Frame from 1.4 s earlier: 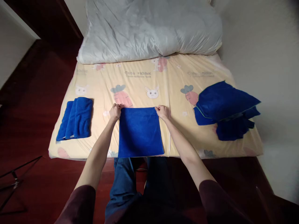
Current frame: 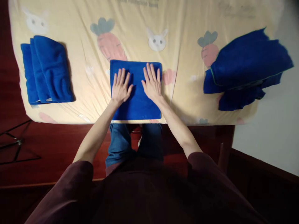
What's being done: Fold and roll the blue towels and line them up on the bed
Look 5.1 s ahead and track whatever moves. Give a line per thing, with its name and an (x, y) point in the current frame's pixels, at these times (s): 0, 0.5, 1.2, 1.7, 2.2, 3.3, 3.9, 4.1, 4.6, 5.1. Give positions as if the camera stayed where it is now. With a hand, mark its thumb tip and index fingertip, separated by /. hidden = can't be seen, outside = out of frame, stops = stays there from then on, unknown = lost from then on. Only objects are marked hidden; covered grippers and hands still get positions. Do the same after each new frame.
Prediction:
small blue square towel: (136, 91) (136, 91) (136, 91) (136, 91) (136, 91) (135, 93) (137, 96) (137, 96) (136, 99) (136, 96)
left hand: (133, 87)/(129, 75) (134, 106)/(130, 94) (116, 140)/(113, 130) (120, 143)/(118, 135) (116, 134)/(116, 128) (116, 119)/(116, 116) (118, 128)/(115, 121) (117, 128)/(115, 121) (115, 129)/(118, 126) (117, 126)/(118, 122)
right hand: (143, 83)/(144, 70) (142, 101)/(145, 88) (153, 125)/(156, 116) (155, 142)/(152, 140) (160, 140)/(158, 133) (157, 118)/(158, 119) (159, 125)/(159, 122) (154, 129)/(155, 119) (157, 125)/(151, 122) (158, 124)/(155, 121)

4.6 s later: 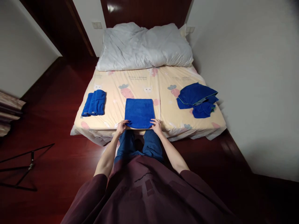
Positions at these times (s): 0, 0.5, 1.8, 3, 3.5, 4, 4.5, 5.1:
left hand: (126, 126)/(129, 123) (128, 124)/(128, 122) (126, 122)/(125, 123) (126, 120)/(126, 120) (132, 129)/(134, 122) (128, 127)/(131, 121) (125, 125)/(129, 120) (124, 127)/(128, 123)

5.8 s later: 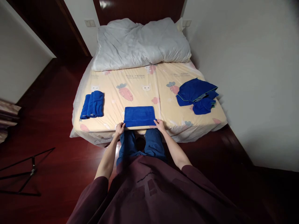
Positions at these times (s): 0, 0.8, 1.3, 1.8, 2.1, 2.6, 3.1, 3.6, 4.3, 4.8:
left hand: (125, 123)/(125, 126) (129, 128)/(131, 122) (128, 125)/(131, 119) (127, 130)/(130, 124) (125, 130)/(129, 123) (126, 124)/(126, 123) (125, 123)/(125, 122) (125, 122)/(124, 122) (125, 122)/(124, 122) (127, 128)/(129, 121)
right hand: (154, 119)/(156, 123) (154, 124)/(152, 119) (152, 124)/(150, 119) (156, 127)/(151, 123) (157, 127)/(153, 122) (154, 122)/(157, 125) (155, 121)/(156, 124) (154, 121)/(156, 123) (154, 121)/(155, 123) (151, 126)/(149, 120)

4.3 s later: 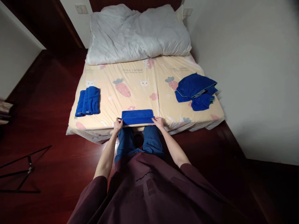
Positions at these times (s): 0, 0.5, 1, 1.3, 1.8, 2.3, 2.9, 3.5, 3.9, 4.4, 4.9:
left hand: (122, 120)/(121, 119) (124, 126)/(127, 118) (123, 123)/(127, 116) (122, 126)/(127, 121) (122, 123)/(123, 121) (122, 120)/(122, 120) (121, 119)/(122, 119) (122, 118)/(121, 118) (137, 123)/(137, 116) (126, 122)/(123, 115) (133, 123)/(132, 124)
right hand: (152, 118)/(153, 120) (149, 123)/(147, 117) (149, 122)/(147, 116) (154, 124)/(148, 119) (152, 121)/(151, 120) (152, 118)/(154, 120) (151, 116)/(156, 120) (150, 115)/(152, 118) (138, 120)/(136, 114) (146, 119)/(145, 113) (148, 118)/(146, 115)

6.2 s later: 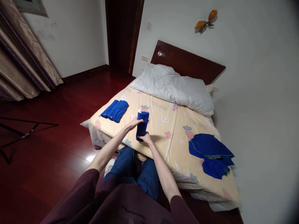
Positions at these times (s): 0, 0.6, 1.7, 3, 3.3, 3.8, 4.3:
small blue square towel: (142, 126) (129, 109) (127, 113) (131, 107) (127, 110) stops
left hand: (145, 122)/(145, 120) (132, 107)/(131, 105) (130, 112)/(128, 112) (133, 111)/(135, 108) (140, 120)/(142, 117) (134, 169)/(136, 172) (138, 170)/(140, 173)
right hand: (138, 136)/(140, 133) (122, 113)/(126, 112) (121, 118)/(124, 117) (133, 143)/(132, 140) (170, 154)/(170, 153) (209, 147)/(207, 148) (211, 146)/(210, 149)

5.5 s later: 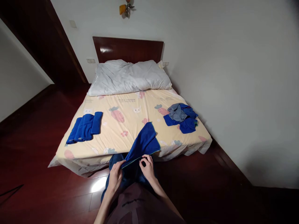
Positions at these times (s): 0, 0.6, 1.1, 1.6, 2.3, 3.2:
large blue towel with green trim: (143, 144) (130, 156) (93, 190) (96, 188) (125, 156) (135, 158)
left hand: (121, 169)/(127, 161) (96, 177)/(101, 169) unknown
right hand: (141, 161)/(139, 163) (135, 162)/(135, 164) (142, 198)/(138, 200) (150, 177)/(153, 178) (167, 140)/(169, 139) (194, 149)/(196, 146)

